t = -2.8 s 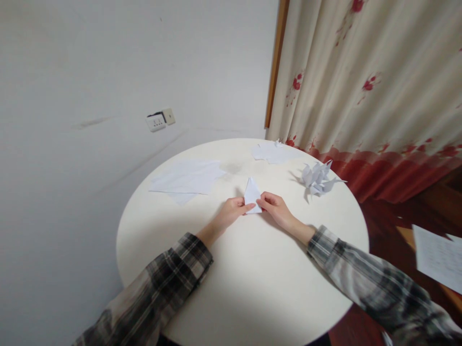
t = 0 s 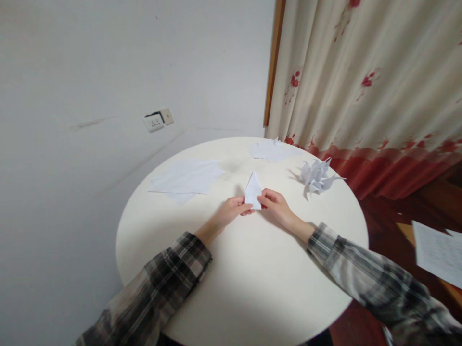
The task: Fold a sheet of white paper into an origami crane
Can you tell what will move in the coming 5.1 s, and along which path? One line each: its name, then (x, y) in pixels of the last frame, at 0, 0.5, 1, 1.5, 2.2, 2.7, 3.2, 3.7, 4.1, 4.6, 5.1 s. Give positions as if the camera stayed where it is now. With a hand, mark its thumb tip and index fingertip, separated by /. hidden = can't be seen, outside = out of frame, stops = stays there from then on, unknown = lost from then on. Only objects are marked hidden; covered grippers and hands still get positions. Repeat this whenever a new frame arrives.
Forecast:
left hand: (254, 205)/(255, 208) (254, 204)/(256, 206) (254, 205)/(255, 207) (253, 203)/(256, 204) (253, 205)/(256, 207) (254, 207)/(256, 208) (254, 208)/(256, 208) (255, 206)/(253, 207) (256, 209)/(253, 212) (238, 197)/(241, 194) (239, 199)/(245, 189)
right hand: (258, 198)/(263, 205) (258, 198)/(262, 205) (259, 198)/(263, 205) (258, 198)/(262, 205) (258, 197)/(263, 204) (258, 198)/(262, 205) (259, 198)/(263, 204) (256, 200)/(259, 204) (253, 205)/(253, 204) (256, 200)/(257, 189) (259, 193)/(257, 190)

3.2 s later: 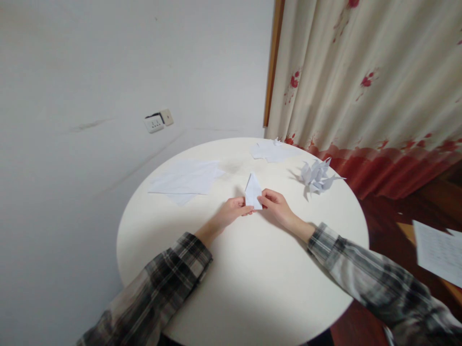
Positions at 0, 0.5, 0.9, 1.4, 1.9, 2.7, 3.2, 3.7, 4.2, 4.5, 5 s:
left hand: (255, 208)/(256, 208) (255, 207)/(253, 208) (256, 209)/(253, 212) (238, 197)/(241, 195) (239, 199)/(245, 190) (250, 198)/(247, 197) (250, 199)/(248, 198) (255, 203)/(254, 201) stops
right hand: (259, 198)/(263, 205) (256, 200)/(259, 204) (253, 205)/(253, 204) (257, 200)/(257, 189) (260, 193)/(257, 190) (256, 201)/(255, 198) (257, 202)/(254, 198) (256, 206)/(253, 200) (256, 203)/(254, 202) (257, 199)/(258, 205) (257, 199)/(257, 204)

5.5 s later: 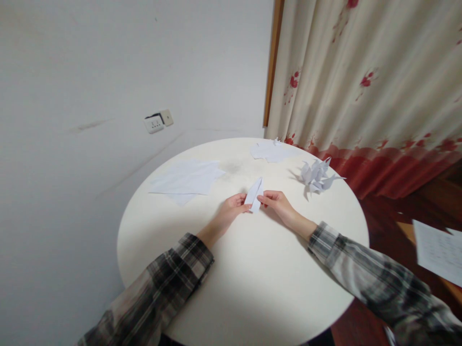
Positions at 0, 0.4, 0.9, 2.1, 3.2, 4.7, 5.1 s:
right hand: (258, 197)/(259, 204) (258, 197)/(260, 204) (256, 200)/(257, 206) (258, 197)/(261, 205) (258, 197)/(259, 203) (262, 191)/(262, 190) (258, 196)/(259, 194)

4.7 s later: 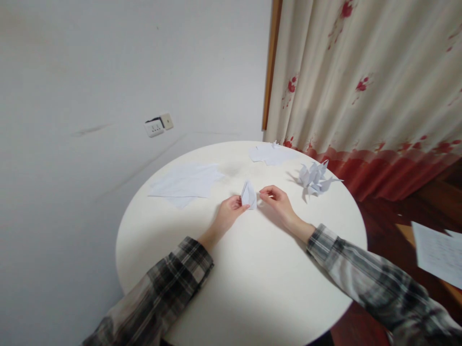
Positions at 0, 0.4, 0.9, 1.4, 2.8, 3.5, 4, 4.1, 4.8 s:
left hand: (251, 207)/(249, 203) (252, 208)/(248, 197) (245, 201)/(240, 196) (251, 204)/(246, 193) (248, 202)/(247, 201) (248, 203)/(245, 199) (248, 203)/(249, 201) (247, 203)/(248, 201) (246, 199)/(246, 198)

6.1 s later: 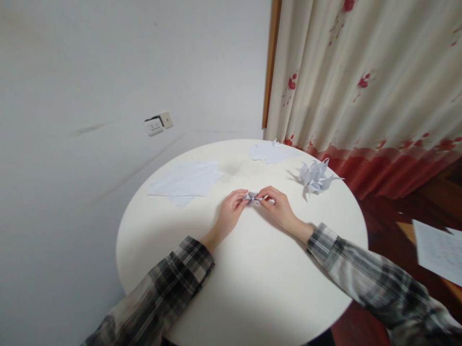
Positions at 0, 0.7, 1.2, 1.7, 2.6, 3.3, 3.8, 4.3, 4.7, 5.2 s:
left hand: (248, 200)/(250, 196) (247, 197)/(246, 192) (246, 197)/(245, 193) (250, 200)/(249, 197) (253, 203)/(251, 202) (248, 197)/(246, 198) (248, 198)/(245, 199) stops

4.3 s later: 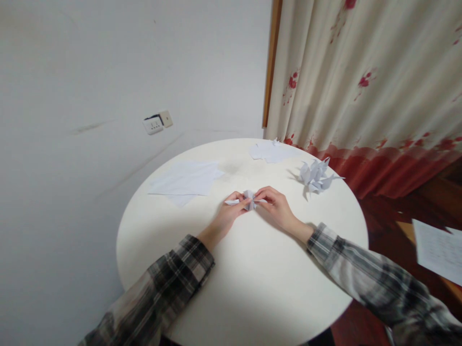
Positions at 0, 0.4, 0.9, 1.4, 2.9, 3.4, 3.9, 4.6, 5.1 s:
white folded paper crane: (249, 200) (250, 199) (249, 200) (249, 196) (256, 201) (257, 203) stops
left hand: (251, 199)/(244, 203) (251, 201)/(245, 201) (250, 200)/(244, 200) (247, 195)/(245, 197) (252, 202)/(250, 204) (253, 204)/(251, 207) (247, 196)/(251, 194) (250, 201)/(251, 202) (251, 201)/(251, 199)

